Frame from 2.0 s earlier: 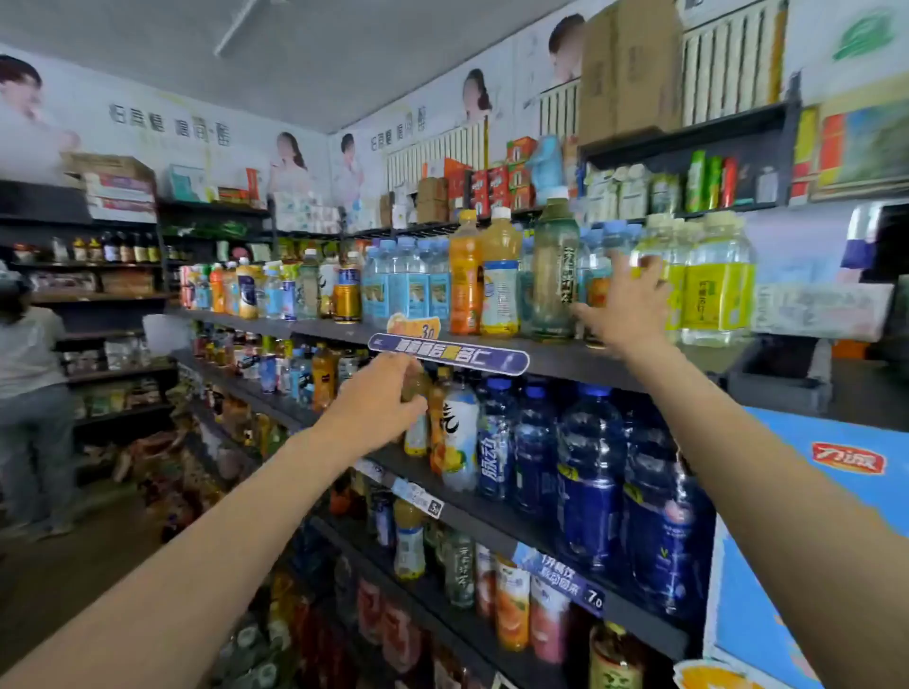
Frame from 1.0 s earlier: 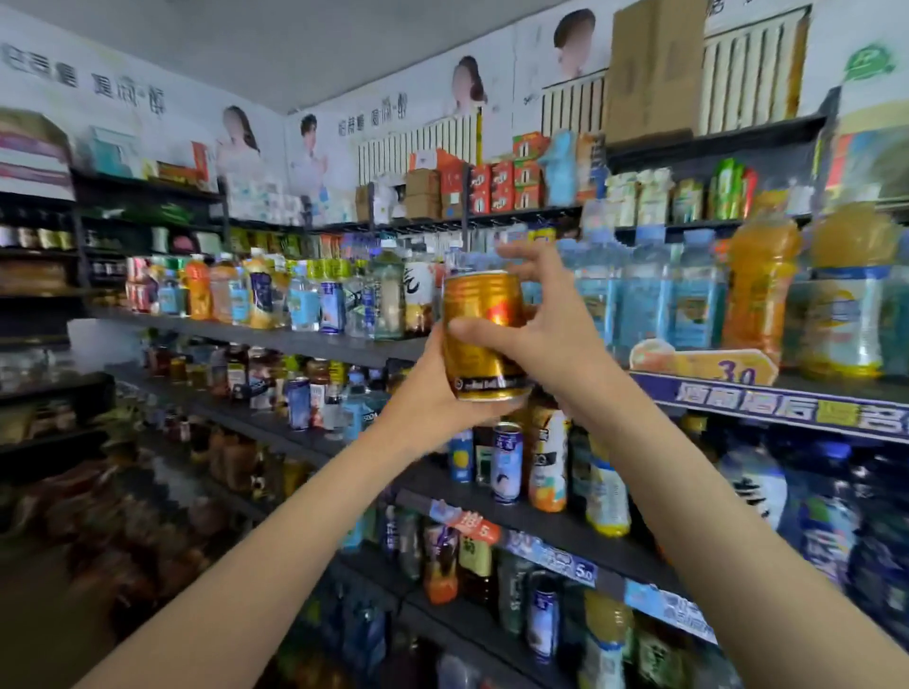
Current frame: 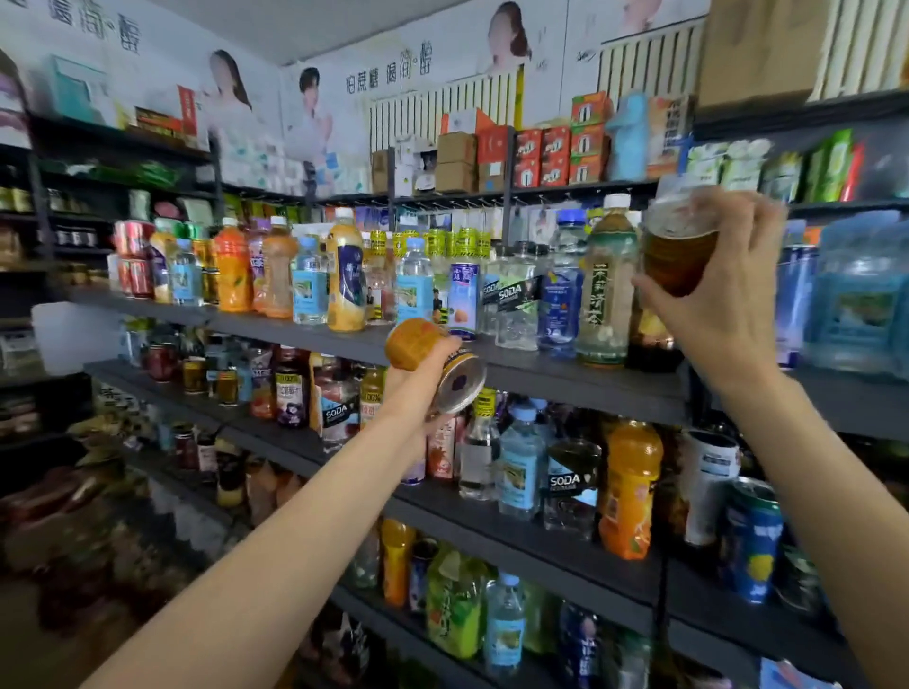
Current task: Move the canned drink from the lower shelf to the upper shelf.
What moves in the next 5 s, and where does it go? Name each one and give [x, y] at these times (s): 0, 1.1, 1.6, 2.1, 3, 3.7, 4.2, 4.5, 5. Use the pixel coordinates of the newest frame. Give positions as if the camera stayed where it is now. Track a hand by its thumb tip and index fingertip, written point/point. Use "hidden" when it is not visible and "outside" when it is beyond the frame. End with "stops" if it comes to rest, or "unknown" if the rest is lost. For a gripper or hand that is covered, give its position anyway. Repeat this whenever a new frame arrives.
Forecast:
gold Red Bull can: [433, 364] [76, 300] [117, 280] [153, 281] [214, 252] stops
gold Red Bull can: [679, 247] [147, 285] [205, 289] [219, 292] stops
orange juice bottle with red label: [233, 267] [233, 267] [233, 267] [233, 267] [230, 266] [253, 266] [186, 280] [220, 368] [265, 384]
left hand: [460, 335]/[435, 352] [90, 300]/[75, 292] [119, 284]/[118, 264] [146, 288]/[160, 265] [208, 258]/[216, 243] [210, 285]/[213, 264] [187, 352]/[192, 342] [242, 386]/[259, 369] [262, 393]/[271, 379]
right hand: [638, 274]/[697, 198] [133, 294]/[156, 248] [195, 300]/[204, 272] [212, 302]/[219, 281] [213, 297]/[213, 293] [225, 286]/[248, 268] [169, 304]/[187, 289] [208, 373]/[234, 374] [245, 402]/[274, 388]

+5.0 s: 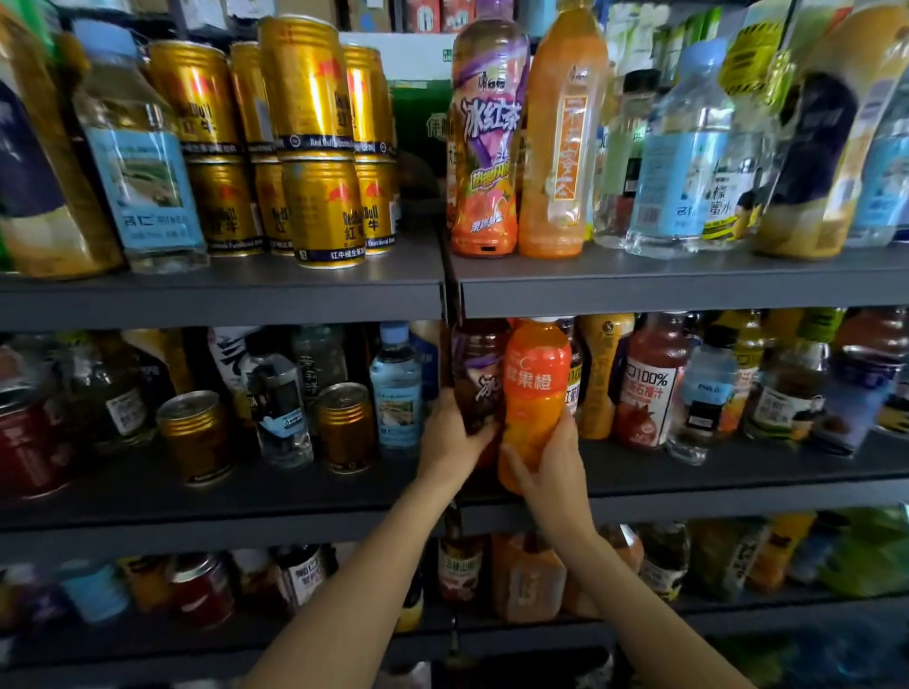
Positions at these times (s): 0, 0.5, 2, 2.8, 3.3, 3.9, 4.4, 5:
orange juice bottle with red label: [534, 398] [520, 393] [508, 374] stops
purple-label iced tea bottle: [480, 384] [458, 403] [447, 464] outside outside outside outside outside
left hand: [497, 416]/[468, 385] [466, 441]/[448, 399] [414, 562]/[379, 457] outside outside outside outside outside
right hand: [500, 446]/[550, 398] [499, 443]/[544, 410] [433, 508]/[435, 434] outside outside outside outside outside

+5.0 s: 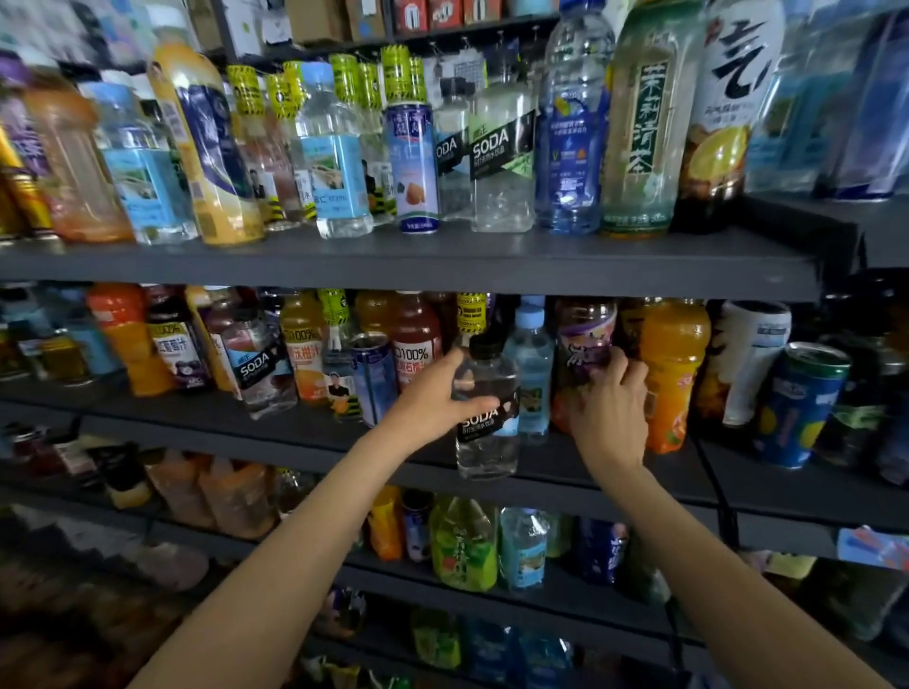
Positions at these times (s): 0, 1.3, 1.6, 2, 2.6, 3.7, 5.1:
purple-label iced tea bottle: [584, 348] [583, 386] stops
clear SODA bottle with black label: [486, 408] [452, 160] [442, 156] [428, 156] [444, 153] stops
blue almond milk can: [413, 168] [414, 154] [406, 156] [382, 164] [389, 164] [393, 170] [393, 170]
water bottle with light blue label: [530, 369] [530, 369] [530, 369] [530, 369] [530, 369] [529, 371] outside
left hand: [497, 403]/[479, 370] [414, 202]/[426, 168] [410, 220]/[414, 163] [377, 217]/[381, 185] [372, 204]/[386, 187] [352, 400]/[365, 371] [847, 188]/[853, 141]
right hand: [577, 394]/[613, 355] [422, 184]/[446, 73] [417, 180]/[437, 73] [410, 182]/[425, 78] [454, 169]/[459, 144] [501, 385]/[554, 375] outside

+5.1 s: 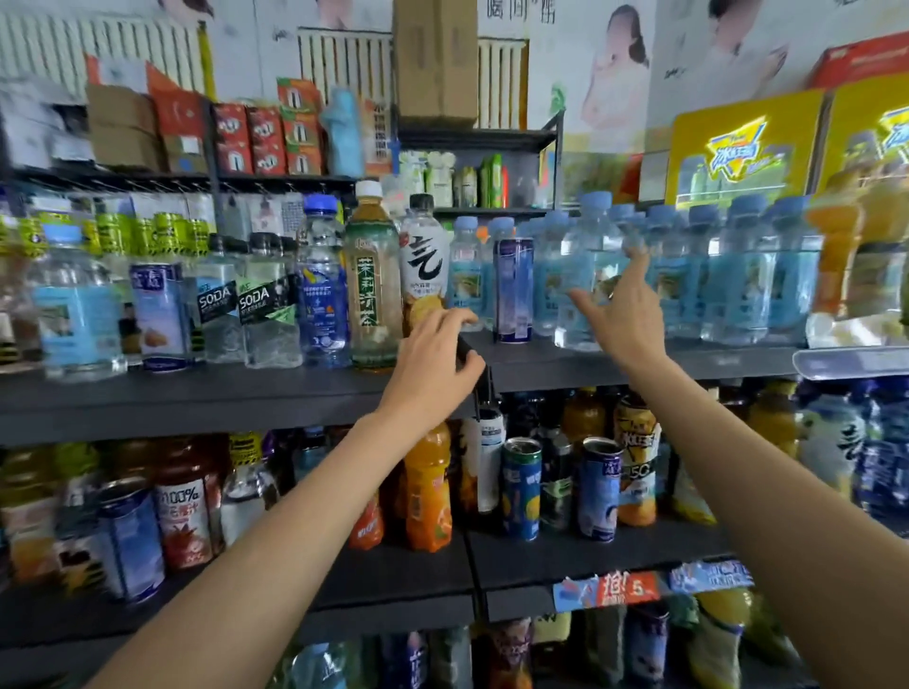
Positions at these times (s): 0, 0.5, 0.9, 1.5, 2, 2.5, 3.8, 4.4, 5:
blue almond milk can: [513, 290] [513, 290] [513, 290] [509, 290] [524, 296] [507, 519] hidden hidden outside
blue almond milk can: [599, 489] [599, 489] [599, 489] [599, 489] [599, 489] [599, 484] outside outside outside
left hand: [474, 344]/[476, 315] [493, 340]/[504, 344] [493, 343]/[502, 345] [456, 367]/[471, 363] [507, 357]/[492, 316] [553, 577]/[519, 505] unknown
right hand: [569, 291]/[625, 246] [561, 329]/[617, 250] [561, 307]/[605, 269] [492, 288]/[523, 222] [503, 276]/[554, 229] [583, 478]/[605, 440] outside outside outside

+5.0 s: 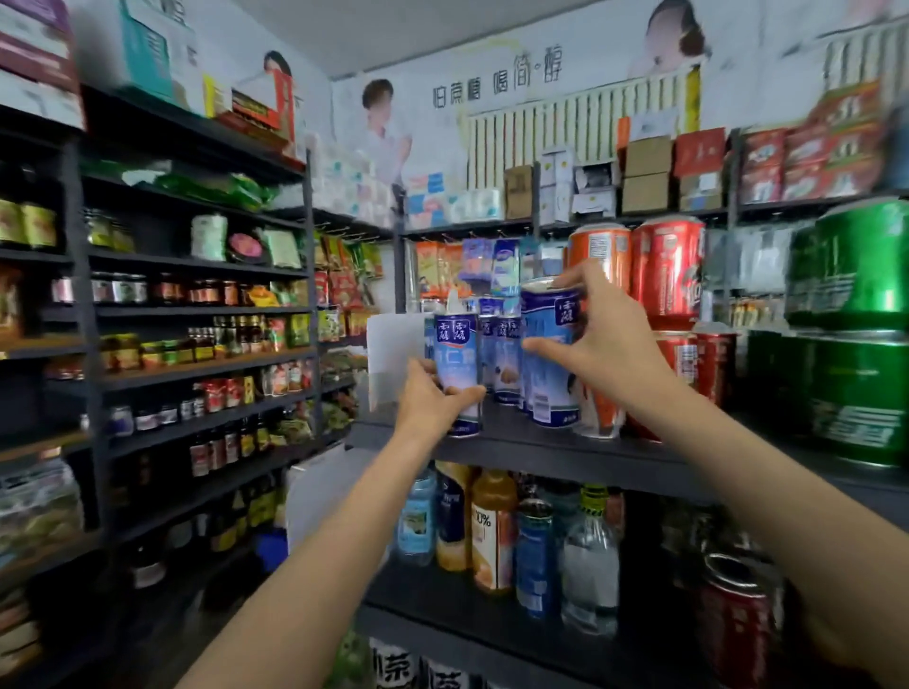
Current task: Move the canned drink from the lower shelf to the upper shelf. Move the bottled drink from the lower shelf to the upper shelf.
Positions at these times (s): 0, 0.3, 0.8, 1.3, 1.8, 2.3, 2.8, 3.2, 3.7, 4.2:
blue almond milk can: [456, 372] [417, 367] [422, 365] [452, 352] [455, 357] [464, 364] stops
blue almond milk can: [552, 355] [490, 375] [492, 367] [502, 364] [502, 365] [501, 364] [503, 356] stops
blue-green can with lemon picture: [535, 557] [535, 557] [535, 557] [535, 557] [535, 557] [535, 557] [535, 557] [508, 567] [450, 346] [445, 365]
left hand: [484, 385]/[443, 370] [461, 384]/[425, 368] [456, 408]/[437, 373] [482, 399]/[460, 369] [472, 394]/[462, 370] [461, 394]/[458, 373] [430, 441]/[447, 428] [419, 480]/[443, 436] [399, 412]/[414, 393] [466, 406]/[433, 388]
right hand: [519, 344]/[554, 292] [461, 360]/[490, 317] [474, 374]/[496, 317] [487, 369]/[503, 313] [496, 351]/[510, 318] [487, 347]/[501, 309] [525, 562]/[536, 508] [490, 558]/[505, 532] [411, 312]/[444, 285] [458, 332]/[452, 306]

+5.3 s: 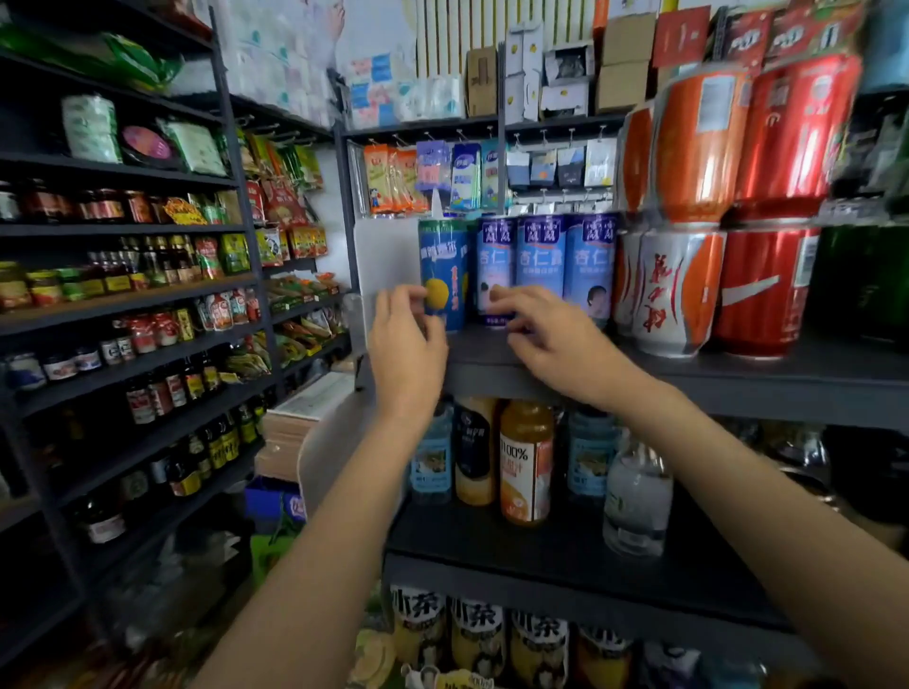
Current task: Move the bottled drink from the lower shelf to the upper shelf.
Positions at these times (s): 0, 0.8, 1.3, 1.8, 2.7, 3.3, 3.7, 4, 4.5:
clear bottle with yellow striped neck: [638, 494] [640, 480] outside hidden hidden hidden outside outside outside
left hand: [422, 315]/[419, 294] [522, 547]/[524, 505] [770, 544]/[780, 505] outside outside outside outside outside outside
right hand: [511, 330]/[484, 309] [608, 523]/[653, 494] outside unknown

